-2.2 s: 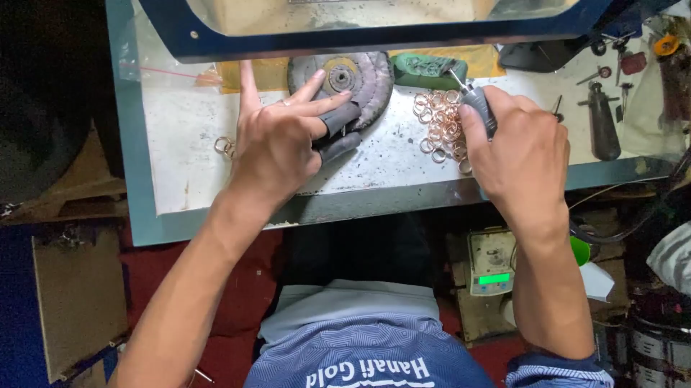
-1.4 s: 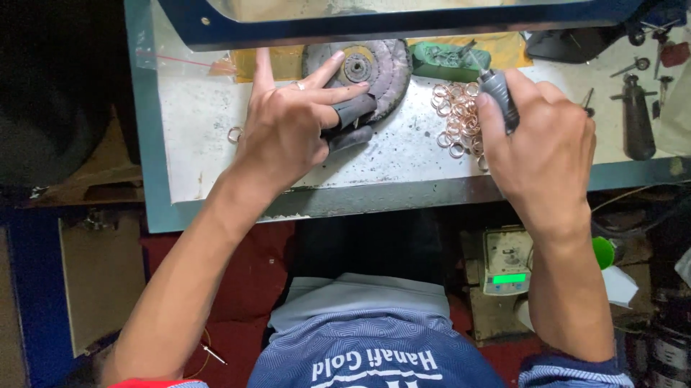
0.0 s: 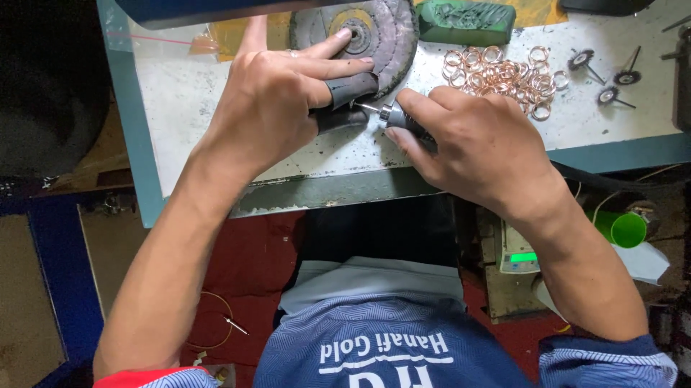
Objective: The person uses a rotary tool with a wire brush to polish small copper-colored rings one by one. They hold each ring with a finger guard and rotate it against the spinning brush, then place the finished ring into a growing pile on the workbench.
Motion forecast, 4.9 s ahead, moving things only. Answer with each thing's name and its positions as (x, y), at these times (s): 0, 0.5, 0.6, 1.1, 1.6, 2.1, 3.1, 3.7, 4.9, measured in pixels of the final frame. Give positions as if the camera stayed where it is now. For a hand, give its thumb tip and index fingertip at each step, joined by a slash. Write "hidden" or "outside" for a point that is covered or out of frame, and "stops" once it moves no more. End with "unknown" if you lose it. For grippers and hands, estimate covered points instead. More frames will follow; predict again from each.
left hand: (303, 97)/(317, 134) (306, 97)/(321, 132) (307, 97)/(322, 132) (322, 92)/(321, 131) (313, 90)/(318, 129) (305, 92)/(312, 129) (295, 91)/(300, 129) (299, 93)/(299, 134) (293, 95)/(317, 122)

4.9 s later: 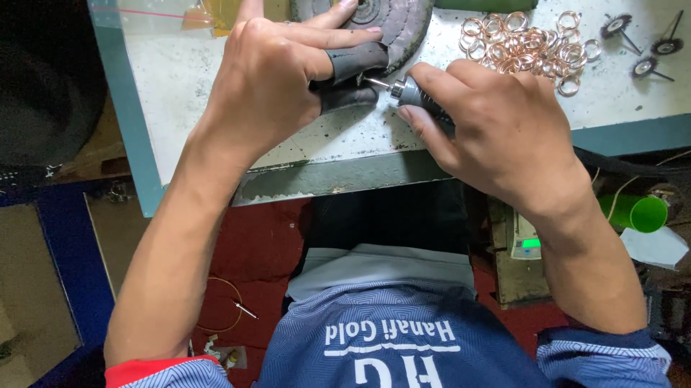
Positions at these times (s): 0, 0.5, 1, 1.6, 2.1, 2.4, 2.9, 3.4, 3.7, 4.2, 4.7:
gray rotary tool with brush: (416, 95) (475, 119) (473, 116) (472, 116) (472, 117) (470, 117) (471, 113) (547, 56) (497, 8) outside (408, 24)
small copper-colored ring: (360, 79) (359, 80) (329, 88) (308, 93) (311, 108) (311, 108) (311, 108) hidden hidden hidden hidden
left hand: (293, 72)/(320, 102) (298, 62)/(302, 116) (349, 88)/(300, 121) (336, 98)/(290, 122) (282, 85)/(281, 79) (238, 104)/(233, 148) (351, 174)/(336, 110) (308, 138)/(290, 114) (346, 140)/(330, 156) (339, 146)/(319, 174) (316, 111)/(339, 111)
right hand: (405, 109)/(417, 70) (456, 122)/(476, 89) (452, 122)/(469, 87) (452, 124)/(468, 88) (453, 121)/(469, 89) (453, 121)/(469, 89) (451, 118)/(469, 83) (521, 63)/(546, 5) (471, 38)/outside (469, 24)/outside (386, 63)/outside

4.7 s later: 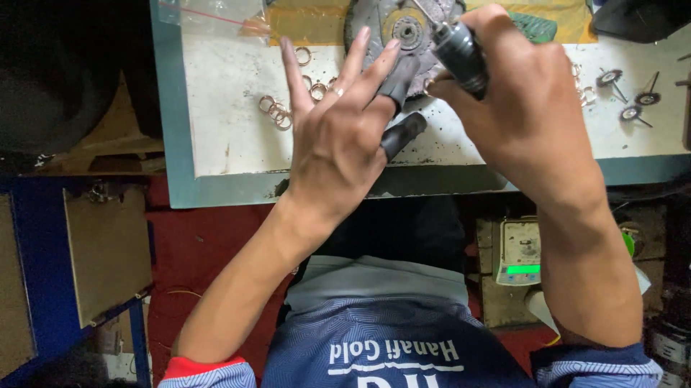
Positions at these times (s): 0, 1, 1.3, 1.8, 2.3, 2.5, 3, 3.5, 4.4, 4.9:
gray rotary tool with brush: (460, 56) (538, 76) (573, 78) (562, 80) (564, 80) (534, 108) (456, 123) (451, 120) stops
small copper-colored ring: (430, 86) hidden hidden hidden hidden hidden (408, 102) stops
left hand: (363, 122)/(388, 122) (414, 73)/(392, 139) (362, 90)/(370, 136) (355, 101)/(367, 133) (358, 89)/(362, 132) (357, 87)/(357, 129) (356, 83)/(355, 121) (360, 86)/(357, 119) (364, 85)/(363, 119) (364, 87)/(371, 119)
right hand: (434, 87)/(461, 32) (524, 85)/(560, 66) (558, 77)/(586, 49) (547, 79)/(567, 59) (549, 79)/(569, 65) (515, 110)/(530, 76) (440, 135)/(459, 108) (439, 131)/(457, 103) stops

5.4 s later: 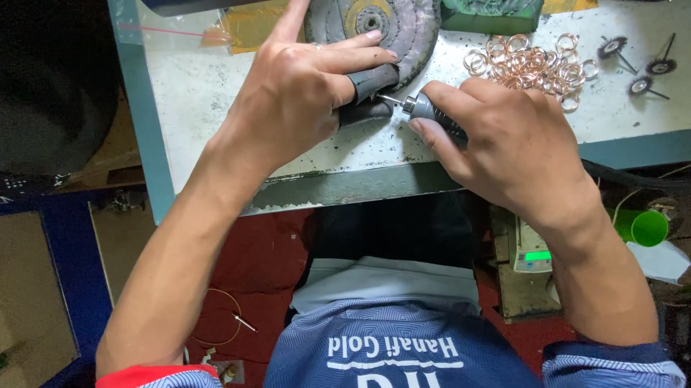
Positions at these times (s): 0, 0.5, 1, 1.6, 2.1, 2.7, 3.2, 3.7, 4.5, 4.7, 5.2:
gray rotary tool with brush: (429, 110) (429, 112) (429, 108) (429, 109) (427, 109) (427, 110) (427, 112) (428, 110) (434, 115) (455, 112) (465, 111)
small copper-colored ring: (373, 96) (373, 96) (373, 97) (373, 96) (372, 96) (371, 97) (371, 98) (371, 96) (376, 97) (370, 95) (355, 105)
left hand: (331, 84)/(342, 117) (328, 86)/(334, 120) (332, 82)/(336, 119) (327, 78)/(330, 120) (337, 78)/(331, 115) (338, 81)/(343, 117) (334, 84)/(345, 116) (323, 86)/(331, 121) (322, 91)/(324, 123) (319, 91)/(325, 123) (323, 79)/(319, 133)
right hand: (416, 124)/(431, 90) (420, 125)/(428, 92) (420, 121)/(429, 89) (418, 122)/(427, 86) (418, 125)/(431, 88) (417, 125)/(430, 91) (417, 125)/(430, 91) (416, 123)/(428, 87) (418, 132)/(436, 92) (440, 124)/(460, 84) (450, 119)/(468, 83)

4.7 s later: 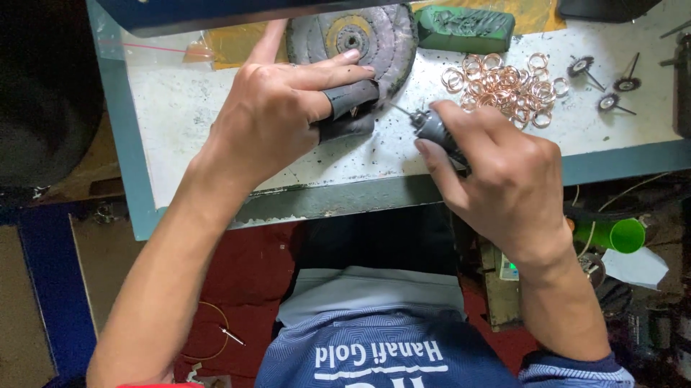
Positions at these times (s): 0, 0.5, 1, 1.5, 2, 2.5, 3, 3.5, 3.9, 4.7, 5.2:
small copper-colored ring: (354, 111) (340, 120) (324, 131) (308, 141) (284, 161) stops
left hand: (303, 108)/(309, 140) (306, 98)/(303, 149) (326, 105)/(316, 155) (341, 136)/(288, 165) (187, 126)/(169, 99) (202, 143)/(173, 135) (172, 159)/(186, 168) (215, 168)/(190, 161) (200, 164)/(183, 162) (180, 163)/(151, 154) (189, 165)/(153, 148)

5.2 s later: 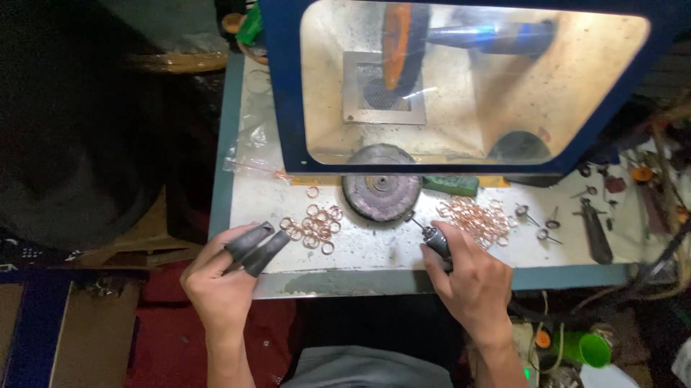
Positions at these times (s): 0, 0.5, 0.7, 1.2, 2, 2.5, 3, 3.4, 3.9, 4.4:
gray rotary tool with brush: (437, 241) (509, 243) (491, 249) (460, 251) (418, 217) (397, 208) (505, 214) (492, 209) (491, 209) (423, 243)
small copper-colored ring: hidden hidden hidden hidden (397, 224) hidden hidden hidden hidden (377, 220)
left hand: (271, 242)/(256, 229) (269, 231)/(256, 224) (268, 232)/(252, 228) (273, 235)/(258, 220) (377, 247)/(378, 204) (360, 225)/(372, 223) (353, 228)/(370, 227) (352, 228)/(368, 224) (372, 229)/(371, 223) (349, 228)/(363, 228)
right hand: (424, 248)/(436, 224) (482, 247)/(496, 226) (465, 259)/(479, 233) (455, 264)/(464, 226) (401, 227)/(414, 213) (384, 221)/(394, 203) (494, 210)/(510, 201) (485, 207)/(493, 196) (481, 209)/(491, 198) (414, 255)/(417, 229)

